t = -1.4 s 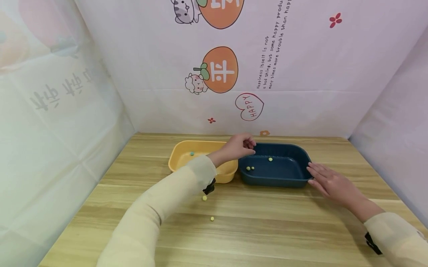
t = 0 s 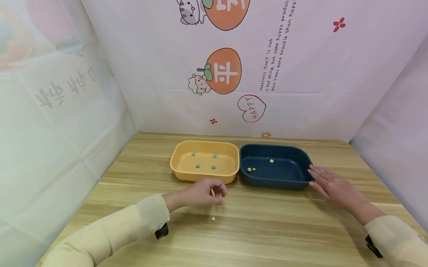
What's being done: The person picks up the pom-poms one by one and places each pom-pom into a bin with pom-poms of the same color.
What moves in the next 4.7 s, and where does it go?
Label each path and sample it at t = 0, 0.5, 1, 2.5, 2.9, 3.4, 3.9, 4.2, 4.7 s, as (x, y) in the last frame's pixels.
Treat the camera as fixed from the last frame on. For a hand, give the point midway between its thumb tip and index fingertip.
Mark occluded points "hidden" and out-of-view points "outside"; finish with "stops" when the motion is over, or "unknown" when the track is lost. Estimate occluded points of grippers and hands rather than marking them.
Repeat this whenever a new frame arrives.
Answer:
small yellow pom-pom: (213, 219) (213, 219) (213, 218) (214, 217) (219, 212) (227, 196) (241, 181) (252, 173) (262, 159)
left hand: (228, 199) (223, 214) (221, 219) (221, 220) (225, 212) (234, 197) (248, 182) (258, 173) (268, 160)

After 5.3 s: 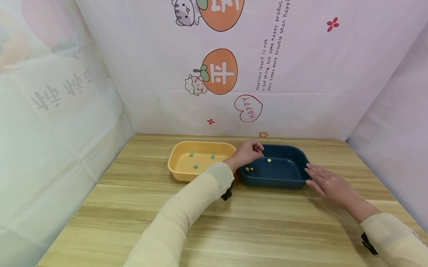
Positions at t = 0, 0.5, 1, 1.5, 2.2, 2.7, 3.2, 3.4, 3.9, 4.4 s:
small yellow pom-pom: (261, 154) (263, 154) (263, 176) stops
left hand: (267, 152) (269, 153) (268, 152) (268, 152) (264, 154) (254, 161) (241, 167) (235, 172) (221, 182) (211, 191)

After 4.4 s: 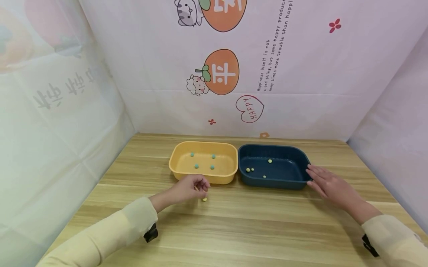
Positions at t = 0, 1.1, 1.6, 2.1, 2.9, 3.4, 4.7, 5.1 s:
yellow pom-pom: (205, 200) (205, 198) (205, 199) (205, 199) (213, 192) (223, 182) (253, 155) (259, 151)
left hand: (212, 192) (210, 200) (210, 200) (210, 200) (217, 192) (228, 183) (259, 156) (264, 152)

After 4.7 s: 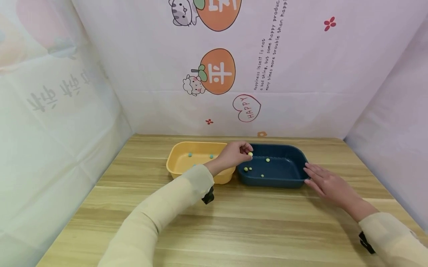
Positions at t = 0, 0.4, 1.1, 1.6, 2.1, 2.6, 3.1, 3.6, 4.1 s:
yellow pom-pom: (250, 154) (256, 151) (260, 149) (260, 150) (271, 168) stops
left hand: (256, 155) (261, 151) (265, 150) (265, 151) (266, 151) (266, 151) (260, 152) (243, 152) (231, 157)

